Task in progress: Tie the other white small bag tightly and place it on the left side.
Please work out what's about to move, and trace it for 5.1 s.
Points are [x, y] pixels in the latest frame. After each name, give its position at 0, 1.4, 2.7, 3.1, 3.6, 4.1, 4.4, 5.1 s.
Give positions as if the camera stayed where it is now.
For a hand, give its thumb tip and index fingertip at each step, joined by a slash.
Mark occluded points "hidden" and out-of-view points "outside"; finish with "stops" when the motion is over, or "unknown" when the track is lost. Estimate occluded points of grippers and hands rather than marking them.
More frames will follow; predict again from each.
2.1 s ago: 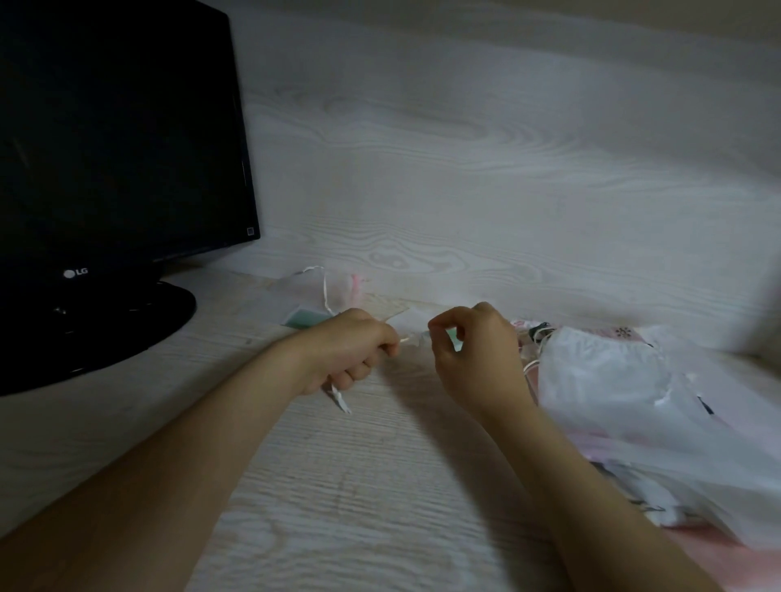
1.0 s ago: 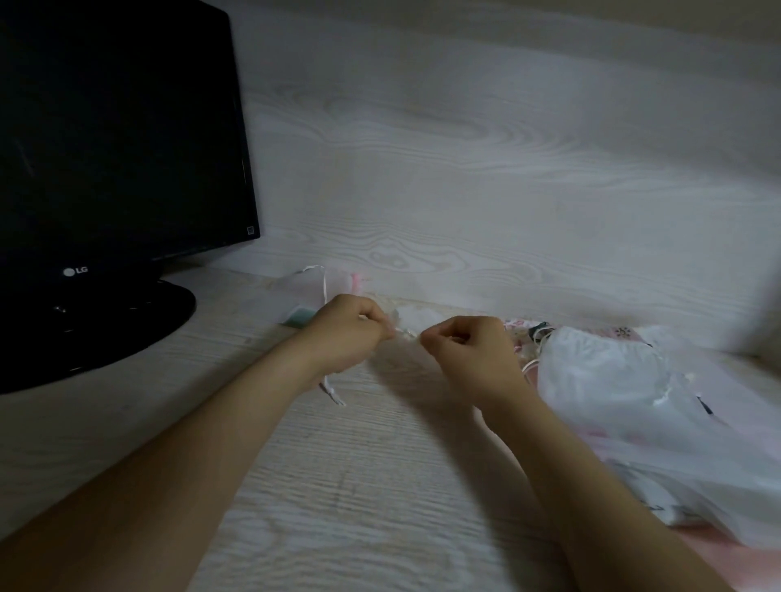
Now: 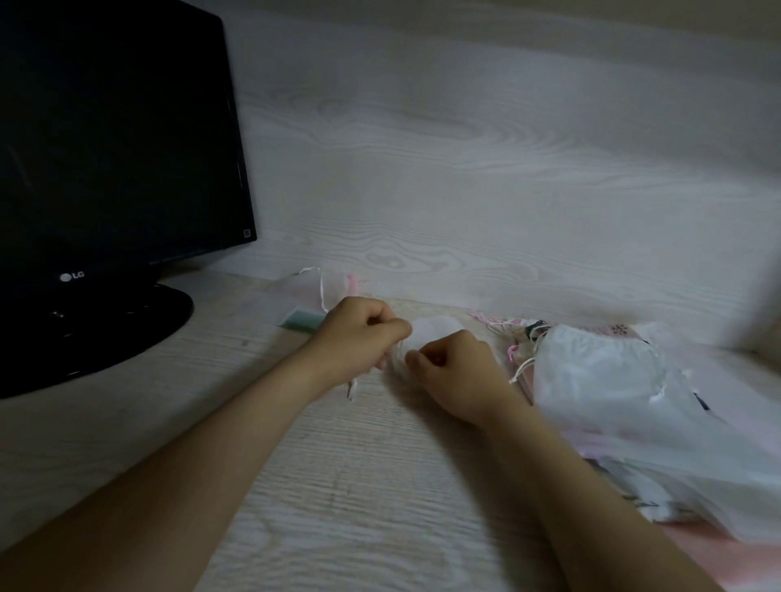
small translucent white drawstring bag with labeled packet inside: [425, 333] [407, 358] [431, 358] [406, 364] [409, 333] hidden hidden hidden
left hand: [406, 327]/[395, 342] [414, 315]/[407, 335] [401, 348]/[407, 358] [392, 335]/[400, 351] [399, 341]/[406, 356] [404, 328]/[408, 337] [408, 331]/[413, 343] [402, 342]/[401, 324]
right hand: [415, 353]/[444, 381] [416, 323]/[413, 339] [438, 306]/[438, 288] [405, 338]/[407, 334] [409, 343]/[421, 350] [397, 338]/[403, 335] [408, 338]/[401, 337] [412, 346]/[403, 352]

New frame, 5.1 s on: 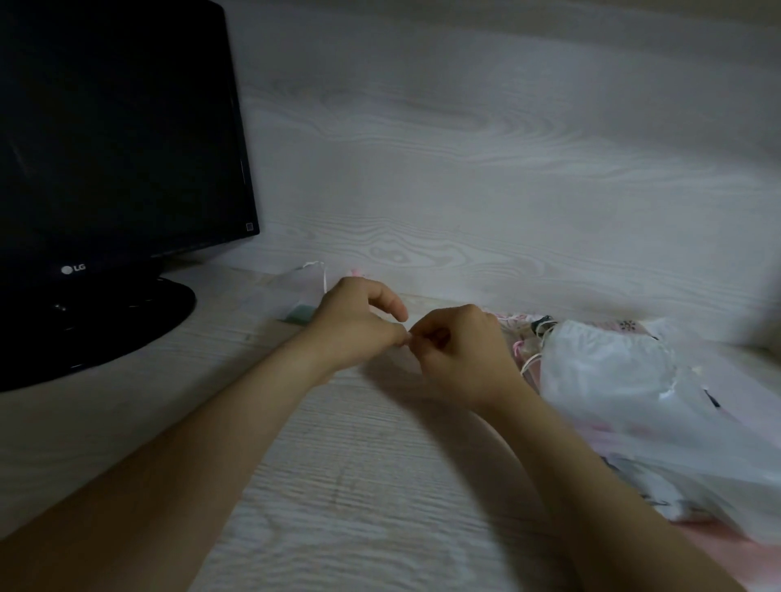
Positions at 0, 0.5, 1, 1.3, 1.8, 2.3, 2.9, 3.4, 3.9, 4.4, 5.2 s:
small translucent white drawstring bag with labeled packet inside: hidden [426, 361] [441, 381] [440, 383] [430, 381] [422, 381] [435, 381] [425, 378] [426, 364] [380, 303] [310, 295]
left hand: [406, 337]/[406, 319] [402, 320]/[415, 321] [420, 318]/[408, 333] [373, 280]/[374, 331] [389, 313]/[391, 327] [374, 306]/[347, 333] [373, 307]/[348, 331] [350, 313]/[360, 297] [383, 318]/[401, 292] [347, 247]/[345, 261] [275, 302]/[294, 287]
right hand: [417, 340]/[407, 346] [427, 334]/[414, 336] [428, 331]/[416, 338] [428, 329]/[421, 337] [420, 336]/[414, 340] [425, 341]/[414, 347] [443, 307]/[434, 319] [446, 328]/[456, 346] [457, 296]/[447, 307] [428, 309]/[433, 268] [330, 327]/[341, 299]

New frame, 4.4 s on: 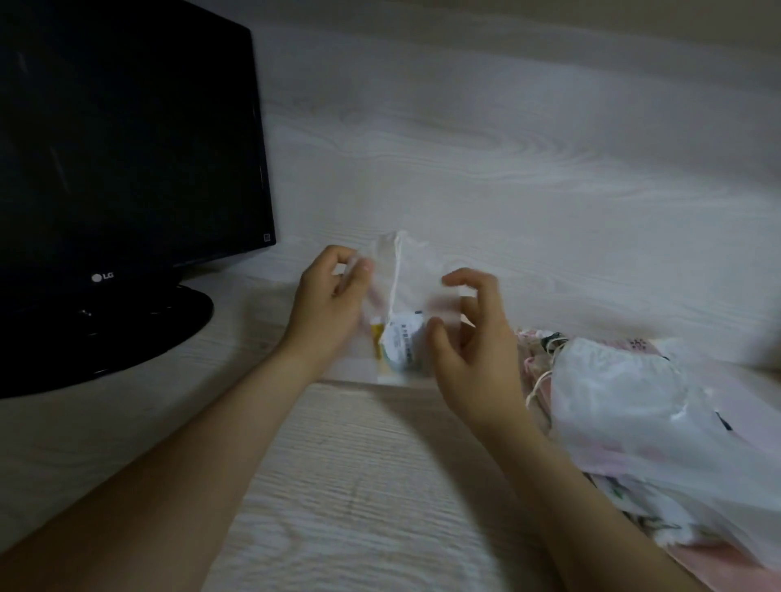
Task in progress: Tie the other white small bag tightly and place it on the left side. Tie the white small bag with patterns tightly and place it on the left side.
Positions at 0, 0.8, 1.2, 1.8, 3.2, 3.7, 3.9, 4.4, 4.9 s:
small translucent white drawstring bag with labeled packet inside: [398, 320] [313, 301] [320, 300] [348, 312] stops
small translucent white drawstring bag with pink item inside: [622, 411] [622, 411] [622, 411] [622, 411] [435, 344] [439, 350] [432, 349] [439, 338] [439, 334]
left hand: [364, 262]/[362, 276] [291, 312]/[309, 298] [319, 319]/[324, 308] [456, 393]/[466, 395] [389, 328]/[399, 325] [407, 341]/[422, 334] [415, 358]/[417, 330] [409, 338]/[394, 342] [388, 329]/[382, 340]
right hand: [443, 325]/[449, 286] [344, 338]/[354, 310] [353, 330]/[354, 311] [505, 347]/[498, 330] [483, 363]/[479, 354] [474, 330]/[471, 335] [453, 341]/[476, 323] [483, 348]/[487, 331] [501, 349]/[486, 340]

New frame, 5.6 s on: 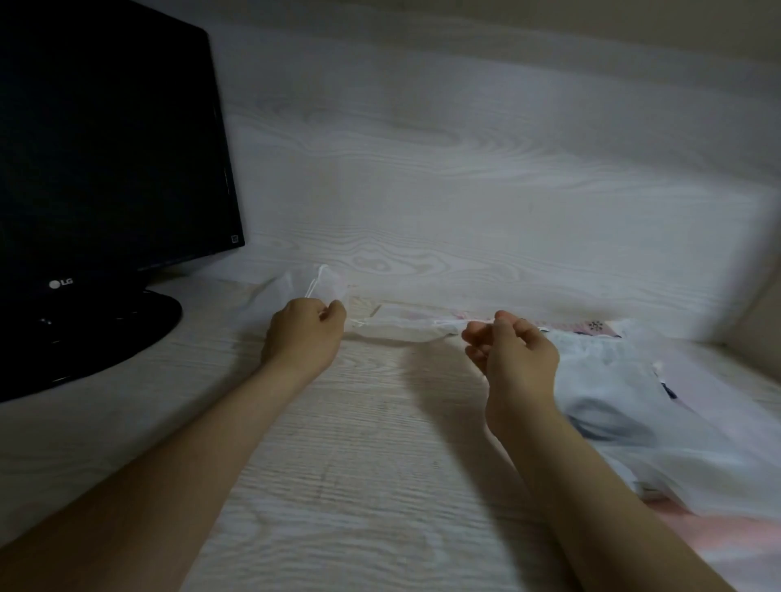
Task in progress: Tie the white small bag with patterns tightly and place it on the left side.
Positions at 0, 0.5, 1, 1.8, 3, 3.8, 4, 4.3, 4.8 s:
small translucent white drawstring bag with pink item inside: [410, 323] [413, 328] [395, 330] [401, 334] [404, 335] [398, 338] [404, 336] [407, 348] [408, 342]
left hand: [333, 303]/[316, 333] [332, 303]/[336, 324] [317, 296]/[334, 304] [361, 341]/[350, 320] [372, 322]/[370, 324] [378, 341]/[401, 341] [384, 340]/[403, 336] [394, 356]/[404, 322] [414, 362]/[419, 295]
right hand: [501, 321]/[494, 314] [495, 325]/[485, 302] [427, 351]/[427, 352] [459, 341]/[463, 351] [446, 339]/[438, 332] [408, 355]/[401, 348] [410, 357]/[403, 357] [437, 338]/[423, 345] [416, 337]/[410, 359]

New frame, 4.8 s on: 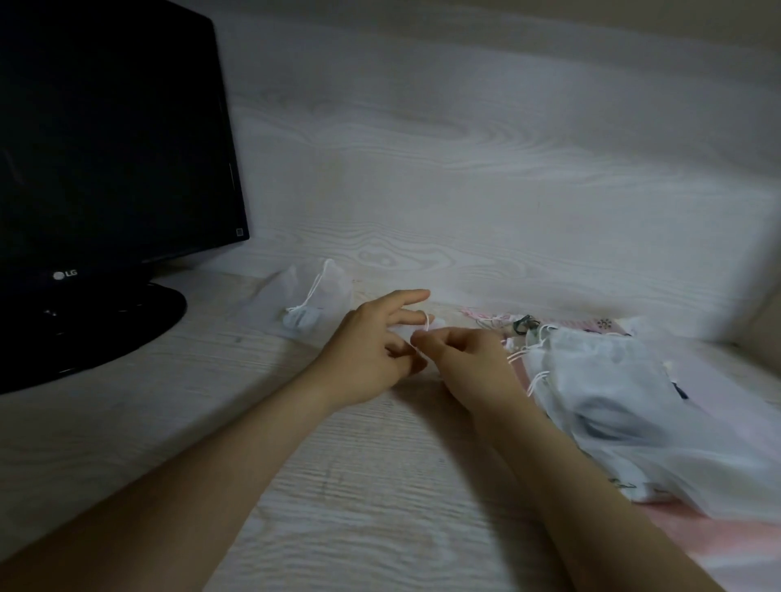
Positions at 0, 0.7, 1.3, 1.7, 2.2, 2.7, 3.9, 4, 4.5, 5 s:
small translucent white drawstring bag with pink item inside: [415, 338] [419, 355] [423, 361] [409, 366] [396, 350] [391, 357] [417, 352] [417, 348] [416, 359] [411, 339]
left hand: [420, 358]/[426, 290] [402, 335]/[406, 348] [409, 360]/[416, 364] [406, 350]/[406, 366] [402, 335]/[407, 343] [400, 341]/[405, 353] [415, 338]/[404, 337] [408, 325]/[394, 337] [411, 298]/[415, 356] [404, 332]/[405, 354]
right hand: [423, 333]/[416, 355] [455, 337]/[441, 350] [448, 305]/[421, 294] [431, 313]/[427, 283] [390, 345]/[405, 291] [400, 341]/[398, 340] [428, 325]/[413, 329] [424, 321]/[412, 333] [418, 314]/[408, 337] [436, 317]/[417, 306]

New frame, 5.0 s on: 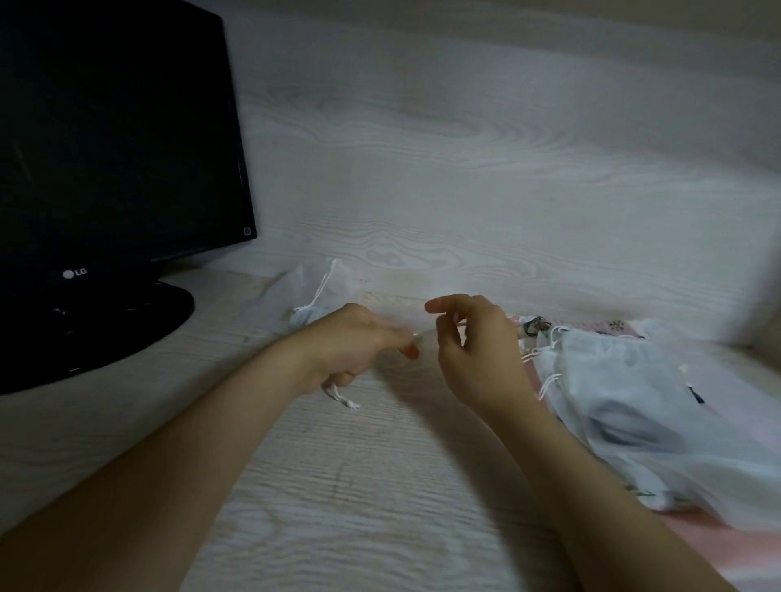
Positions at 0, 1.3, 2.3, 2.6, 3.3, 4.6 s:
small translucent white drawstring bag with pink item inside: [421, 341] [413, 340] [414, 361] [409, 357] [418, 362] [437, 359]
left hand: [414, 333]/[415, 355] [401, 317]/[402, 328] [409, 297]/[400, 318] [399, 301]/[392, 322] [409, 323]/[411, 340] [412, 365]/[418, 374]
right hand: [446, 318]/[427, 307] [435, 318]/[434, 342] [412, 333]/[431, 361] [422, 341]/[423, 349] [425, 326]/[425, 336] [451, 309]/[442, 296]

